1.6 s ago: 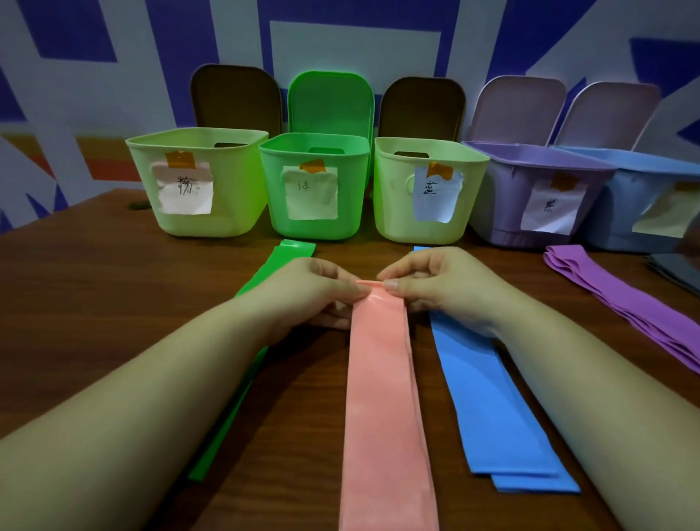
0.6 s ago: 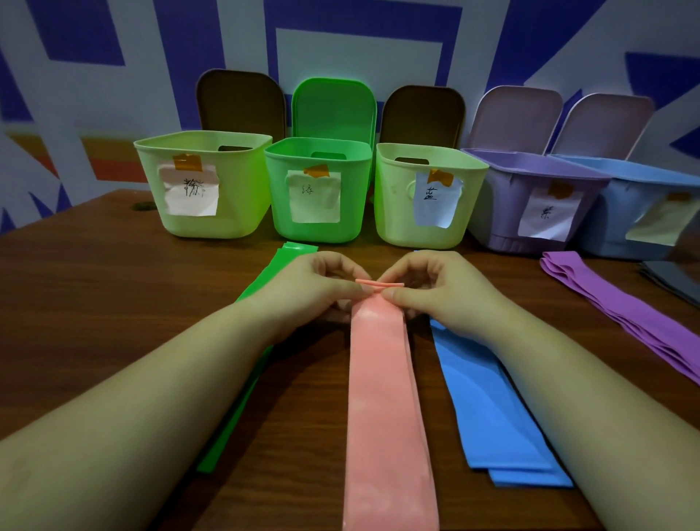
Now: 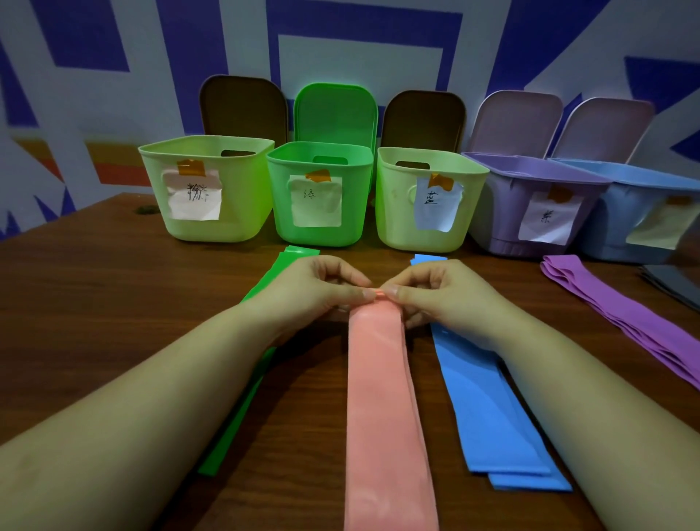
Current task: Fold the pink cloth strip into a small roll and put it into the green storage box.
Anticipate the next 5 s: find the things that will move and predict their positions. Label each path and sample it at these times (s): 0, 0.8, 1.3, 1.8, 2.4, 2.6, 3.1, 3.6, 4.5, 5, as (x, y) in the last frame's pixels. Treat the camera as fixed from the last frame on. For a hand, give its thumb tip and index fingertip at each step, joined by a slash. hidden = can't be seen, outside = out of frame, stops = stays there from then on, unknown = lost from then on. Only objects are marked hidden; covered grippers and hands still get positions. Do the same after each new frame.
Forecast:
pink cloth strip: (384, 414) (387, 418) (384, 418) (386, 422) (385, 426) (387, 421) (386, 413) (385, 408) (384, 394) (379, 373)
left hand: (378, 296)/(371, 287) (382, 297)/(378, 296) (379, 297)/(380, 290) (383, 281)/(384, 301) (379, 311)/(382, 302) (386, 288)/(384, 300) (382, 287)/(380, 288) (380, 288)/(381, 279) (379, 270)/(384, 279) (376, 270)/(381, 281)
right hand: (383, 292)/(375, 293) (379, 290)/(375, 291) (378, 281)/(379, 289) (377, 294)/(377, 294) (382, 309)/(381, 315) (384, 299)/(380, 295) (383, 280)/(381, 285) (382, 268)/(390, 287) (386, 272)/(382, 271) (384, 276)/(381, 264)

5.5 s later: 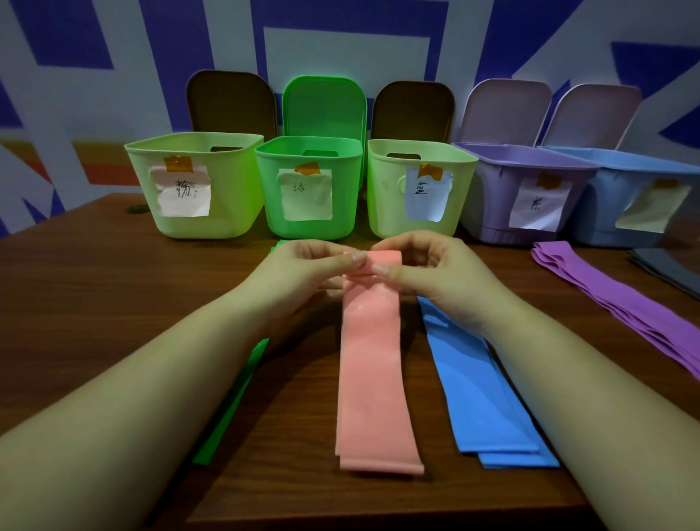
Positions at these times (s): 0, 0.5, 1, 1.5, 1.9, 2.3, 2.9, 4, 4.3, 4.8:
pink cloth strip: (371, 354) (369, 339) (368, 330) (371, 322) (372, 306) (371, 298) (372, 288) (370, 267) (368, 261) (371, 257)
left hand: (367, 261)/(374, 262) (370, 262)/(375, 262) (368, 259)/(377, 262) (365, 259)/(381, 264) (369, 267)/(378, 280) (374, 259)/(378, 266) (367, 238)/(375, 257) (367, 258)/(384, 260) (362, 260)/(377, 259) (366, 264)/(380, 256)
right hand: (373, 269)/(371, 250) (375, 263)/(373, 247) (374, 266)/(372, 247) (373, 266)/(374, 239) (376, 259)/(377, 238) (378, 257)/(374, 244) (371, 263)/(373, 234) (376, 255)/(370, 238) (370, 268)/(368, 234) (372, 259)/(371, 236)

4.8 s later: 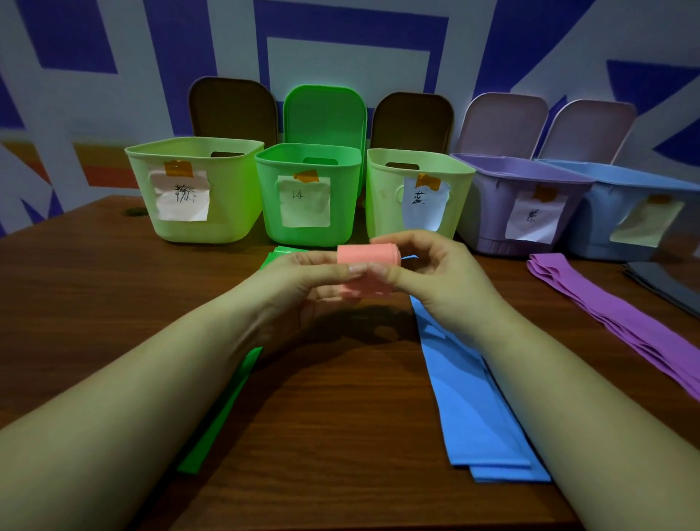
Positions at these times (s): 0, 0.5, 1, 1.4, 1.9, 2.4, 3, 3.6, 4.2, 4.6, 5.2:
pink cloth strip: (367, 266) (365, 263) (363, 264) (367, 266) (364, 273) (370, 266) (373, 268) (381, 224) (451, 178) (376, 164) (269, 42)
left hand: (362, 272)/(376, 265) (357, 270)/(368, 249) (359, 270)/(372, 253) (358, 258)/(367, 256) (358, 242)/(366, 274) (362, 249)/(365, 263) (368, 234)/(372, 266) (375, 215)/(374, 192) (428, 195)/(435, 154) (361, 175)/(367, 154) (255, 47)/(260, 49)
right hand: (368, 268)/(368, 244) (374, 262)/(372, 249) (371, 257)/(370, 256) (375, 254)/(370, 246) (363, 258)/(370, 240) (367, 254)/(362, 268) (375, 247)/(372, 258) (371, 221)/(374, 207) (451, 193)/(438, 151) (383, 183)/(383, 156) (277, 56)/(276, 38)

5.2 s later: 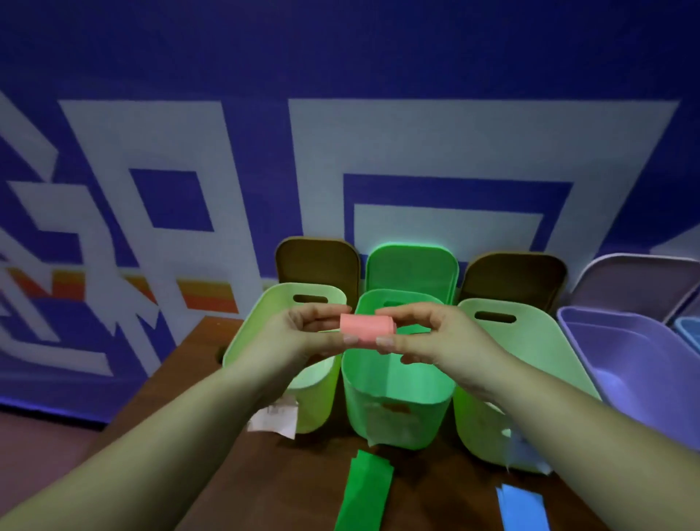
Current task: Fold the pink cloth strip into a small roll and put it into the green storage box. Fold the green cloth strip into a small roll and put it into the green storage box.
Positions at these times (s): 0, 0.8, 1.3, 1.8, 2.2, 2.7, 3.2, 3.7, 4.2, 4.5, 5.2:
pink cloth strip: (366, 330) (264, 271) (305, 320) (306, 329) (305, 330) (305, 333) (305, 333) (305, 333) hidden hidden hidden
green cloth strip: (362, 504) (362, 504) (362, 504) (362, 504) (362, 504) (362, 504) (362, 504) (362, 504) (362, 504) (362, 504) outside
left hand: (352, 347)/(354, 315) (249, 280)/(257, 266) (293, 318)/(296, 318) (297, 332)/(303, 330) (293, 328)/(296, 329) (281, 300)/(282, 296) (337, 254)/(344, 218) (531, 371)/(524, 316) outside/(498, 530) outside (354, 470)/(347, 446)
right hand: (373, 340)/(373, 309) (271, 275)/(275, 262) (312, 321)/(305, 316) (313, 327)/(313, 327) (310, 328)/(314, 330) (297, 289)/(310, 282) (381, 281)/(391, 227) (538, 405)/(529, 327) outside/(524, 487) outside (374, 484)/(400, 461)

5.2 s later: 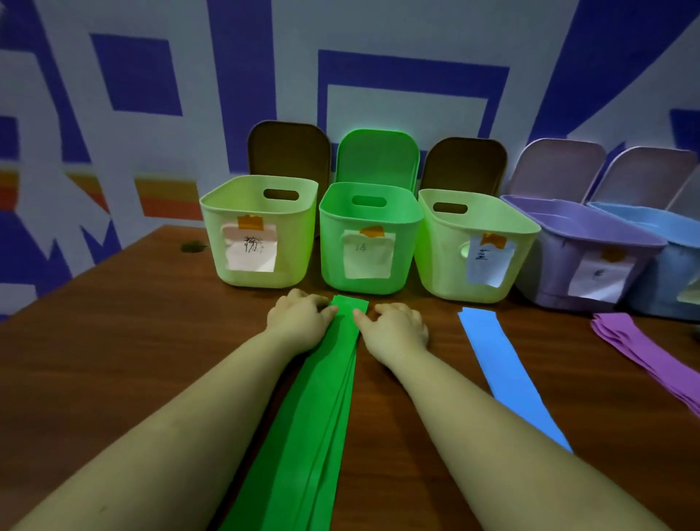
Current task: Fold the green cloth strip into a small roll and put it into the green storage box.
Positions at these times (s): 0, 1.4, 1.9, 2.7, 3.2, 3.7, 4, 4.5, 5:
green cloth strip: (306, 416) hidden outside outside outside outside outside outside outside

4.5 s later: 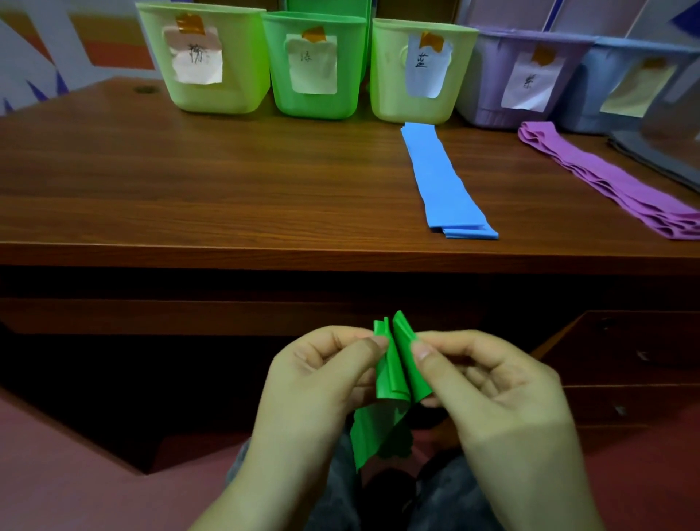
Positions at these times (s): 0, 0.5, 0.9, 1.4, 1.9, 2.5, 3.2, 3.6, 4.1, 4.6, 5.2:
green cloth strip: (392, 394) (390, 395) (391, 395) (391, 401) (389, 405) (389, 402) (390, 402) (391, 406) (404, 415) (402, 411) (399, 411)
left hand: (395, 346)/(402, 355) (405, 342)/(407, 350) (393, 340)/(404, 352) (403, 347)/(405, 349) (412, 359)/(402, 357) (397, 351)/(400, 360) (391, 341)/(401, 354) (399, 358)/(405, 355) (398, 374)/(413, 376) (404, 361)/(413, 369) (404, 358)/(415, 360)
right hand: (406, 350)/(405, 341) (409, 348)/(395, 336) (412, 359)/(398, 329) (412, 359)/(386, 351) (407, 371)/(382, 357) (431, 344)/(416, 338) (404, 354)/(391, 357) (415, 348)/(393, 357) (410, 364)/(411, 372) (402, 356)/(403, 350) (398, 356)/(398, 350)

